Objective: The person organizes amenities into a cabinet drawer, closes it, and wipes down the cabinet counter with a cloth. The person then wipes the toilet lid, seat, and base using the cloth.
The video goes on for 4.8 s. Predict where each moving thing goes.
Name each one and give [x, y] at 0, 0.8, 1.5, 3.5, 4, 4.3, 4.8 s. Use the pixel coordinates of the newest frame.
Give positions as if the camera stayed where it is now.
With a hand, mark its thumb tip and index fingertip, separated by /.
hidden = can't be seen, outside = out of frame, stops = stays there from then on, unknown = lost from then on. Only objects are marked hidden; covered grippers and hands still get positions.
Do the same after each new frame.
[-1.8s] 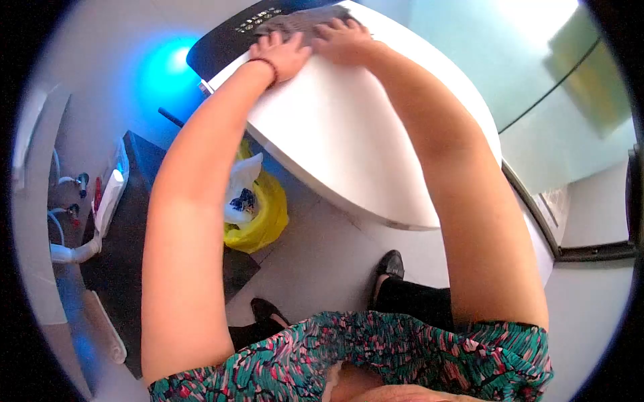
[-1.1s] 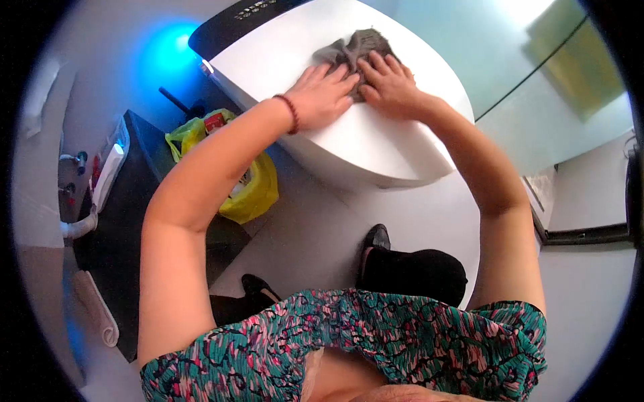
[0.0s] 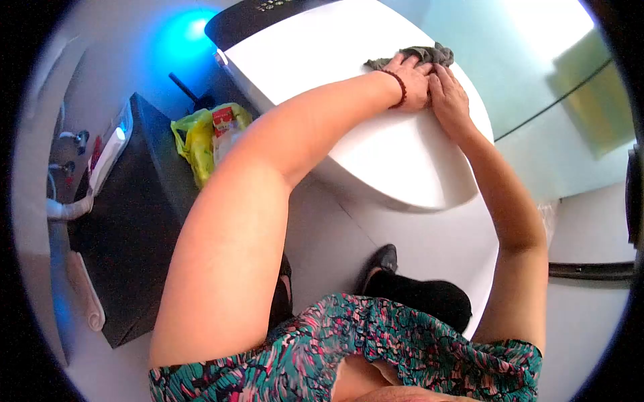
dark gray cloth: [421, 57] outside [252, 13] hidden hidden hidden [371, 67]
left hand: [427, 94]/[431, 72] outside [256, 43]/[254, 20] unknown
right hand: [433, 71]/[437, 62] outside [263, 40]/[255, 31] unknown

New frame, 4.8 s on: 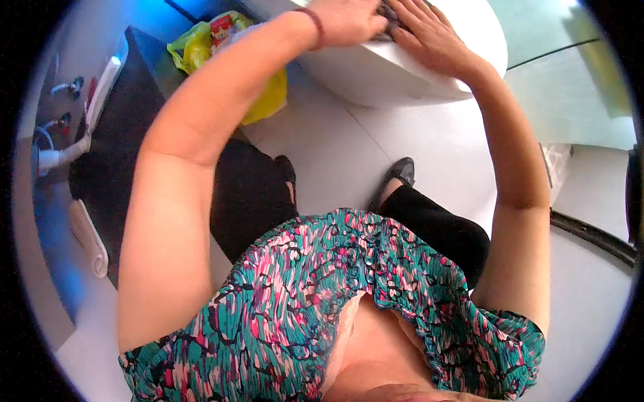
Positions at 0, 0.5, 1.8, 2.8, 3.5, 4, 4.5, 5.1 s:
dark gray cloth: [390, 20] [423, 37] [346, 84] [332, 96] [397, 100] [432, 104] [411, 102] [471, 79]
left hand: [380, 17]/outside [417, 82]/[425, 49] [375, 89]/[380, 80] unknown
right hand: [399, 29]/outside [445, 94]/[446, 63] [363, 109]/[349, 91] [348, 115]/[336, 96] [399, 117]/[405, 102] [447, 112]/[451, 104] [431, 109]/[436, 106] [490, 115]/[510, 107]

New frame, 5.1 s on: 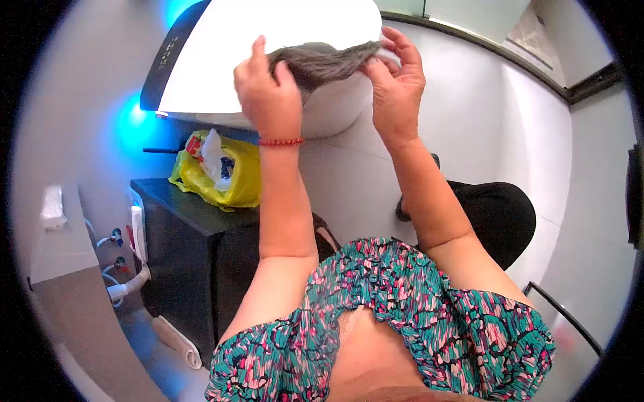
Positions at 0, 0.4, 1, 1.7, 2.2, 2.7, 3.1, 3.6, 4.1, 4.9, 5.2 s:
dark gray cloth: [320, 63] [368, 54] [405, 89] [410, 75] [412, 83] [394, 102] [371, 63] [374, 47] [392, 57] [223, 65] [229, 50]
white toilet lid: [257, 48] [257, 48] [257, 48] [257, 48] [257, 48] [257, 48] [257, 48] [240, 63] [202, 55] [156, 50] [156, 50]
left hand: [281, 67]/[264, 50] [371, 66]/[369, 49] [393, 127]/[397, 105] [341, 161]/[343, 151] [340, 166]/[342, 156] [347, 162]/[347, 148] [340, 148]/[334, 130] [337, 147]/[328, 129] [335, 144]/[324, 125] [241, 67]/[234, 58] [244, 52]/[237, 43]
right hand: [367, 66]/[377, 40] [386, 70]/[389, 52] [429, 76]/[420, 66] [415, 68]/[410, 52] [419, 73]/[414, 61] [401, 88]/[404, 73] [375, 70]/[389, 44] [383, 62]/[396, 33] [410, 42]/[407, 19] [277, 106]/[264, 82] [286, 131]/[271, 107]

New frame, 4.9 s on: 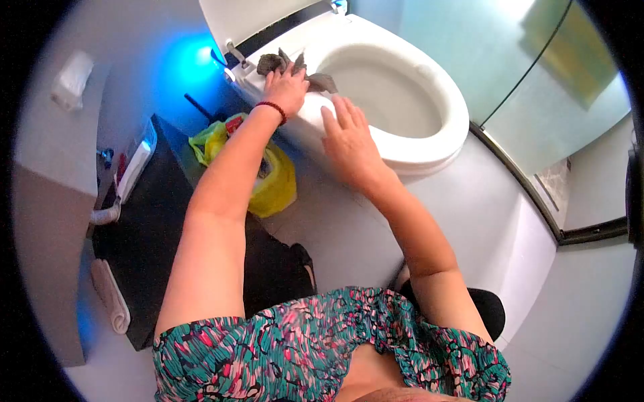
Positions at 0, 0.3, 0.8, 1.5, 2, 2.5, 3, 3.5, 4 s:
dark gray cloth: [290, 68] [297, 59] [339, 43] [371, 91] [412, 174] [390, 187] [369, 198] [481, 176] [457, 90]
white toilet lid: [257, 15] [257, 15] [257, 15] [257, 15] [408, 76] [410, 108] [406, 118] outside [255, 1]
left hand: [306, 80]/[302, 68] [309, 68]/[306, 57] [349, 56]/[354, 52] [345, 61]/[345, 55] [385, 145]/[384, 142] [374, 148]/[387, 167] [374, 147]/[385, 163] [317, 8]/[382, 36] outside
right hand: [331, 132]/[331, 104] [327, 159]/[323, 130] [346, 68]/[348, 52] [387, 23]/[382, 22] [419, 136]/[402, 133] [465, 139]/[466, 127] [395, 202]/[381, 183] [494, 184]/[494, 163] [462, 98]/[460, 80]

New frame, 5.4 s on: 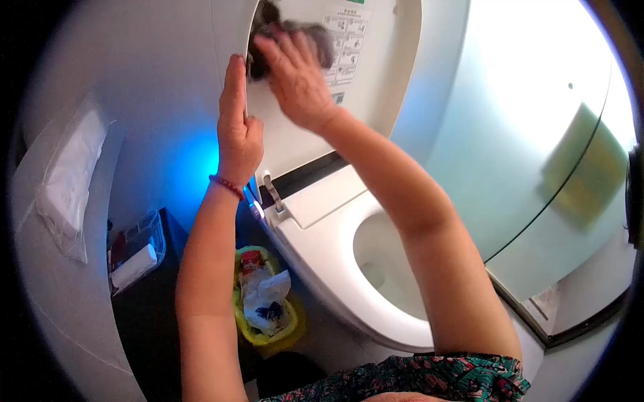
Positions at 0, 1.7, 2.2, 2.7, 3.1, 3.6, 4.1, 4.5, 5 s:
dark gray cloth: [292, 42] [317, 5] outside [429, 10] outside [285, 43] [285, 125] [333, 139] [347, 132]
white toilet lid: [337, 80] [323, 76] [356, 63] [352, 62] [344, 72] [339, 93] [346, 111] [344, 124] [327, 141]
left hand: [244, 113]/[243, 56] [265, 116]/[272, 64] [273, 119]/[271, 67] [274, 121]/[276, 66] [269, 113]/[270, 61] [274, 118]/[260, 68] [284, 117]/[243, 88] [285, 111]/[277, 68] [272, 112]/[278, 71]
right hand: [271, 70]/[263, 33] [314, 19]/outside outside [395, 17]/[405, 11] [321, 14]/[329, 10] [300, 22]/[296, 12] [271, 158]/[261, 143] [337, 141]/[330, 135] [331, 141]/[339, 132]

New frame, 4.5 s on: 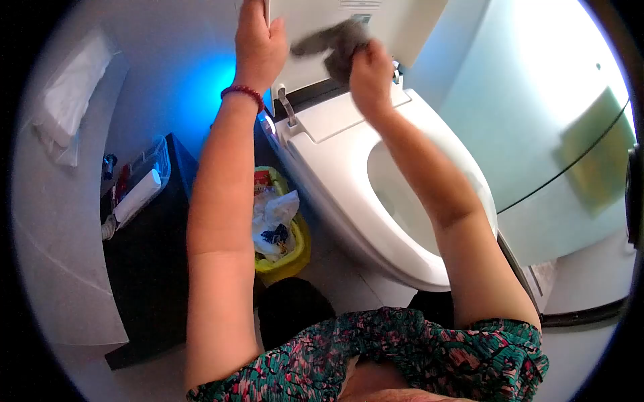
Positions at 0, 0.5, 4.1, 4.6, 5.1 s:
dark gray cloth: [340, 46] [366, 46] [311, 137] [410, 97] [386, 93]
white toilet lid: [352, 28] [334, 49] [323, 83] [319, 82] [309, 84]
left hand: [274, 14]/outside [263, 20]/outside [262, 31]/[266, 4] [255, 35]/[253, 5] [260, 36]/[255, 8]
right hand: [345, 49]/[337, 42] [348, 55]/[357, 45] [315, 136]/[297, 126] [413, 100]/[414, 93] [385, 97]/[383, 86]

